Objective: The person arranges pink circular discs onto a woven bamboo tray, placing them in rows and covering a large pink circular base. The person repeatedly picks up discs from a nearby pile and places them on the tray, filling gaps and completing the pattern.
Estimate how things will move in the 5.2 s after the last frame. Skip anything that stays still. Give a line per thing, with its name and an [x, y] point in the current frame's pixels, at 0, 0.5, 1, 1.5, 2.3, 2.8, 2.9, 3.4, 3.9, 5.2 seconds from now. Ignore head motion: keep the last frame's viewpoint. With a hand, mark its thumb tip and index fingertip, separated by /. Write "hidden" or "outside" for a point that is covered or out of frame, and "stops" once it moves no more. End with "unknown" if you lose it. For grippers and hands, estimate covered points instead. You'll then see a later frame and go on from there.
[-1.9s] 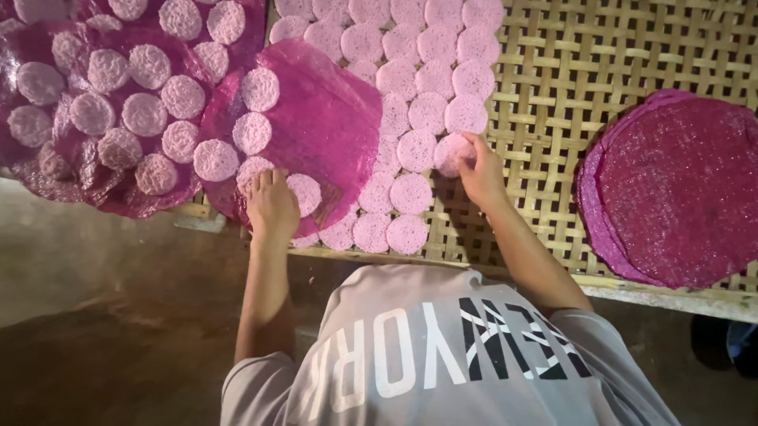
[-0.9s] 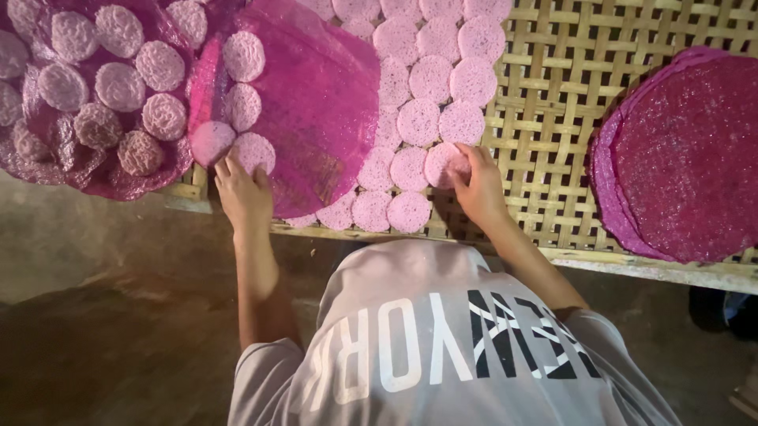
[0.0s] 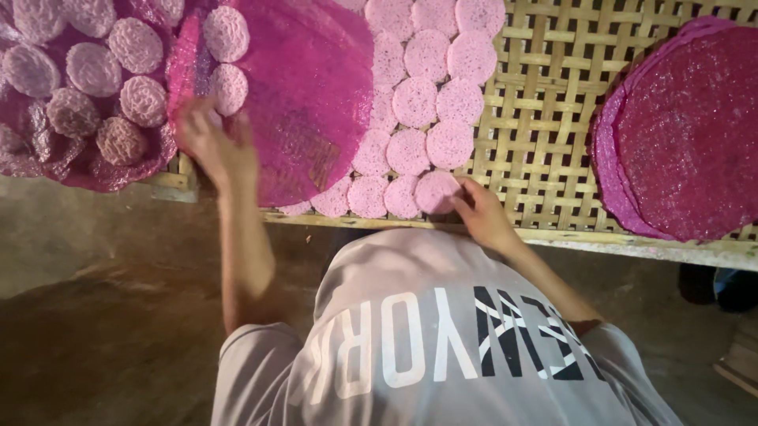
pink disc: [437, 192] [426, 175] stops
pink disc: [204, 118] [203, 127] [214, 157] [446, 201] [392, 162] stops
pink disc: [227, 89] [227, 89] [227, 89] [227, 89] [223, 83] [194, 51] [314, 23] outside outside outside
pink disc: [226, 33] [226, 33] [226, 33] [226, 33] [226, 33] [226, 33] [226, 33] [226, 33] [226, 33] outside
left hand: [244, 116]/[218, 95] [202, 133]/[182, 108] [205, 162]/[187, 155] [428, 206]/[423, 175] [254, 82]/[219, 68] [198, 63]/[196, 58] [285, 33]/[289, 28] outside outside outside
right hand: [453, 197]/[451, 182] [469, 180]/[479, 154] [439, 178]/[440, 157] [452, 205]/[444, 193] [472, 188]/[487, 161] [448, 109]/[444, 88] [437, 63]/[426, 48] outside outside outside

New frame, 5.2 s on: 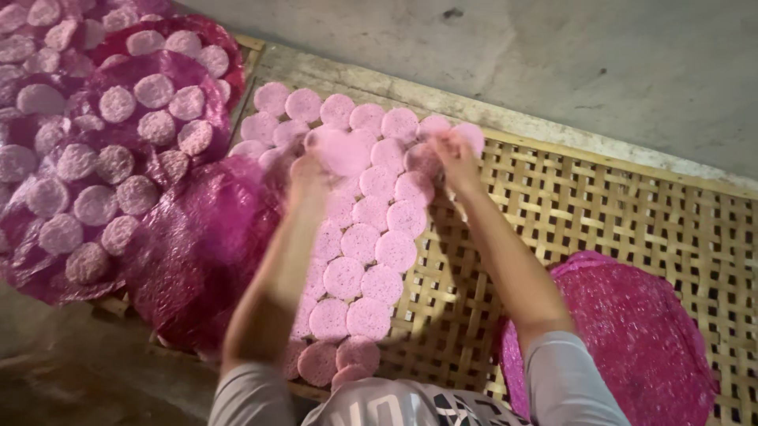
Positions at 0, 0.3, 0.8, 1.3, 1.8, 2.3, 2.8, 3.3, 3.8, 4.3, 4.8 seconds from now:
pink disc: [338, 151] [471, 158] [489, 138] [482, 157] stops
round magenta plastic sheet: [204, 254] [204, 254] [225, 245] [236, 234] [522, 240] [608, 332] stops
round magenta plastic sheet: hidden hidden hidden hidden hidden hidden [49, 243] [28, 229] [223, 248] [295, 255] [295, 255]
pink disc: hidden hidden hidden hidden hidden hidden [168, 204] [146, 199] [302, 208] [360, 228] [440, 186]
pink disc: hidden hidden hidden hidden hidden hidden [138, 176] [131, 168] [292, 178] [341, 189] [332, 193]
pink disc: hidden hidden hidden hidden hidden hidden [92, 175] [77, 171] [228, 196] [275, 217] [275, 217]
pink disc: hidden hidden hidden hidden hidden hidden [125, 214] [102, 212] [260, 237] [305, 256] [305, 256]
pink disc: hidden hidden hidden hidden hidden hidden [161, 242] [128, 245] [286, 257] [346, 270] [346, 270]
pink disc: hidden hidden hidden hidden hidden hidden [148, 261] [108, 266] [263, 281] [314, 291] [314, 291]
pink disc: hidden hidden hidden hidden hidden hidden [114, 234] [77, 236] [224, 275] [265, 285] [265, 285]
pink disc: hidden hidden hidden hidden hidden hidden [91, 200] [65, 203] [223, 231] [266, 245] [266, 245]
left hand: [305, 155]/[313, 151] [407, 171]/[410, 158] [319, 232]/[307, 211] [302, 250]/[303, 235] [394, 338]/[401, 305] [312, 308]/[313, 289] [74, 273]/[30, 270] [65, 258]/[20, 238] [185, 239]/[167, 205] [324, 229]/[323, 209] [325, 195]/[317, 174]
right hand: [434, 146]/[437, 140] [471, 153]/[478, 145] [490, 140]/[500, 126] [420, 210]/[428, 196] [587, 292]/[601, 293] [594, 350]/[630, 350] [202, 199]/[201, 186] [176, 163]/[175, 153] [346, 221]/[352, 212] [376, 233]/[370, 225] [454, 171]/[453, 166]

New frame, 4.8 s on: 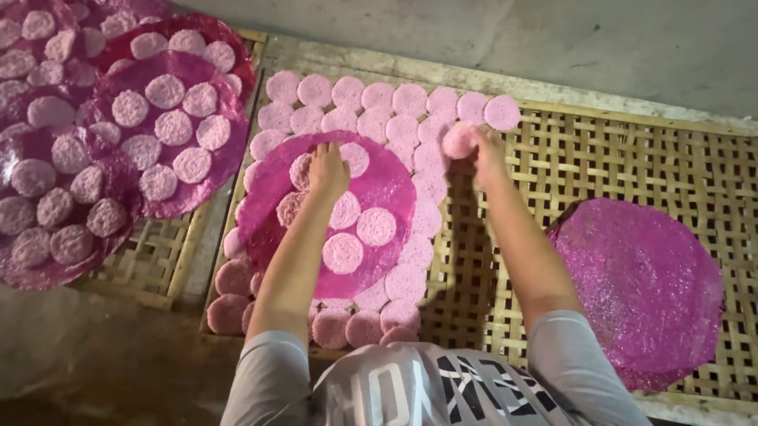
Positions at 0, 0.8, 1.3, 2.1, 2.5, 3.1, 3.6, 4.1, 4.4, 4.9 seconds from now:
pink disc: [459, 141] [470, 116] stops
pink disc: [352, 160] [417, 156] [492, 134] [500, 122] stops
pink disc: [304, 172] [304, 172] [304, 172] [460, 161] [466, 154] [466, 142] stops
pink disc: [342, 209] [342, 209] [342, 209] [342, 209] [342, 209] [441, 192] [460, 174] [458, 168] stops
pink disc: [377, 226] [377, 226] [377, 226] [377, 226] [377, 226] [377, 226] [377, 226] [392, 199] [431, 216] [454, 203]
left hand: [344, 163]/[336, 143] [413, 171]/[412, 149] [290, 178]/[267, 165] [389, 181]/[381, 161] [333, 189]/[327, 174] [429, 193]/[426, 175] [446, 177]/[444, 166] [378, 205]/[373, 194] [422, 227]/[417, 206] [334, 222]/[333, 207]
right hand: [470, 132]/[469, 128] [430, 156]/[430, 152] [491, 135]/[499, 126] [459, 161]/[457, 153] [470, 159]/[479, 141] [450, 191]/[441, 184] [463, 178]/[469, 161] [450, 205]/[453, 194] [446, 208]/[434, 206] [455, 201]/[465, 183]

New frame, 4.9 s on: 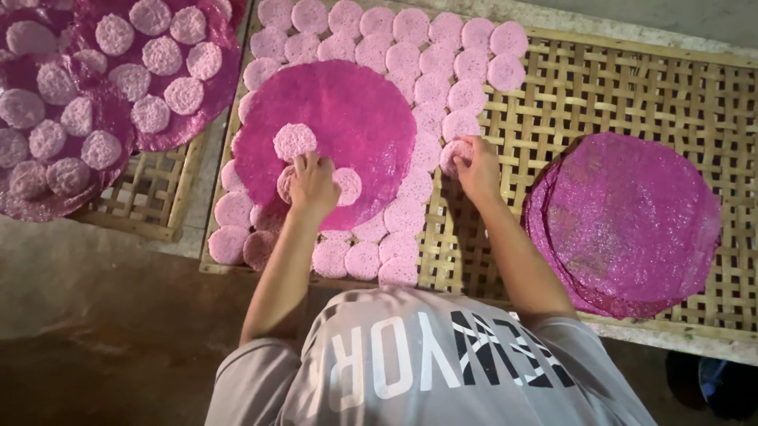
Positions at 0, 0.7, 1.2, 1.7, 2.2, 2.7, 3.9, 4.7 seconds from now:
round magenta plastic sheet: [324, 144] [324, 144] [324, 144] [324, 144] [324, 144] [414, 151] [426, 209] [570, 222]
pink disc: [345, 186] [440, 188] [448, 173] [448, 173] [448, 173] hidden hidden hidden
pink disc: [290, 183] [300, 174] [342, 180] [434, 211] [425, 198] hidden hidden hidden
pink disc: [295, 143] [295, 143] [295, 143] [299, 128] [314, 124] [435, 216] hidden [401, 256]
left hand: [328, 183]/[327, 167] [309, 178]/[293, 155] [354, 202]/[348, 185] [295, 135]/[268, 114] [311, 143]/[310, 132] [395, 220]/[396, 182] [408, 217]/[413, 196] [291, 196]/[285, 179]
right hand: [455, 158]/[465, 138] [446, 189]/[450, 171] [437, 184]/[434, 174] [444, 215]/[447, 197] [441, 198]/[451, 182] [447, 231]/[448, 213] [468, 195]/[452, 173] [624, 238]/[665, 232]

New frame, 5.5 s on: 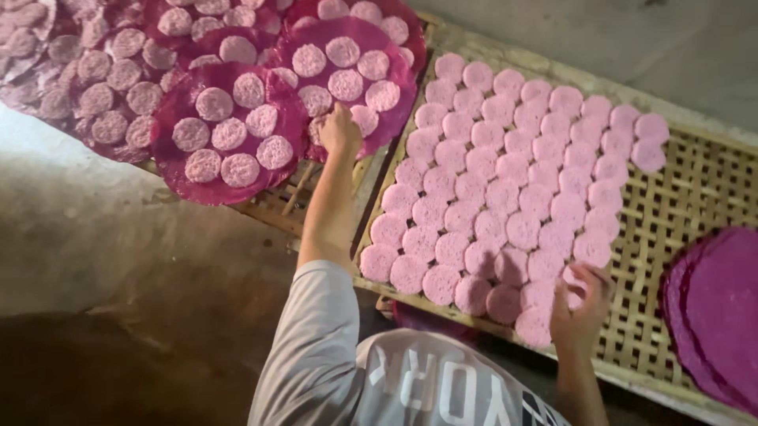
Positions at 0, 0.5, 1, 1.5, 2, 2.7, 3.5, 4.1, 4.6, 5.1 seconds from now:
stack of round magenta plastic sheets: [719, 319] [719, 319] [719, 319] [719, 319] [719, 319] [719, 319] [719, 319] outside [694, 331] [691, 332]
pink disc: [322, 130] [564, 281] [600, 340] [600, 367] [600, 367] [600, 367] [600, 367] hidden hidden hidden
round magenta plastic sheet: [227, 134] [227, 134] [227, 134] [227, 134] [256, 145] [333, 128] [324, 132] [540, 250] stops
left hand: [351, 118]/[344, 109] [514, 283]/[529, 259] [514, 309]/[524, 293] [390, 194]/[378, 174] [331, 162]/[321, 150] [377, 91]/[377, 95] [393, 120]/[395, 98] [518, 290]/[532, 257] [594, 331]/[588, 301] [586, 322]/[577, 280]
right hand: [559, 279]/[572, 265] [539, 256]/[530, 247] [557, 330]/[565, 311] [581, 339]/[606, 327] [607, 348]/[621, 339] [598, 336]/[607, 330] [621, 363]/[631, 354] [735, 344]/[751, 339] [723, 334]/outside [734, 340]/[732, 328]

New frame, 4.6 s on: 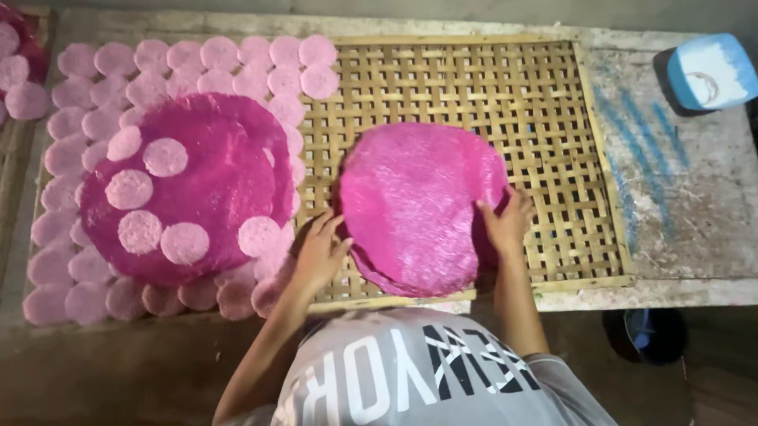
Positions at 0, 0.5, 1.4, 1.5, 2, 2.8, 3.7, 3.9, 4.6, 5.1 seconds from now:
stack of round magenta plastic sheets: [424, 208] [448, 210] [606, 176] [632, 170] stops
pink disc: [124, 143] [124, 143] [124, 143] [124, 143] [192, 129] [377, 114] [388, 53] stops
pink disc: [166, 156] [166, 156] [166, 156] [166, 156] [166, 156] [166, 156] [213, 104] [327, 94] [375, 74] [376, 72]
pink disc: [185, 243] [185, 243] [185, 243] [185, 243] [185, 243] [185, 243] [185, 243] [185, 243] [215, 225] [222, 208]
left hand: [352, 243]/[344, 218] [369, 239]/[339, 204] [324, 227]/[301, 202] [310, 218]/[289, 195] [205, 146]/[188, 128] [345, 125]/[350, 112] [213, 120]/[213, 137] [324, 142]/[318, 128] [202, 230]/[190, 209] [221, 212]/[223, 199]
right hand: [481, 205]/[518, 187] [482, 206]/[483, 196] unknown

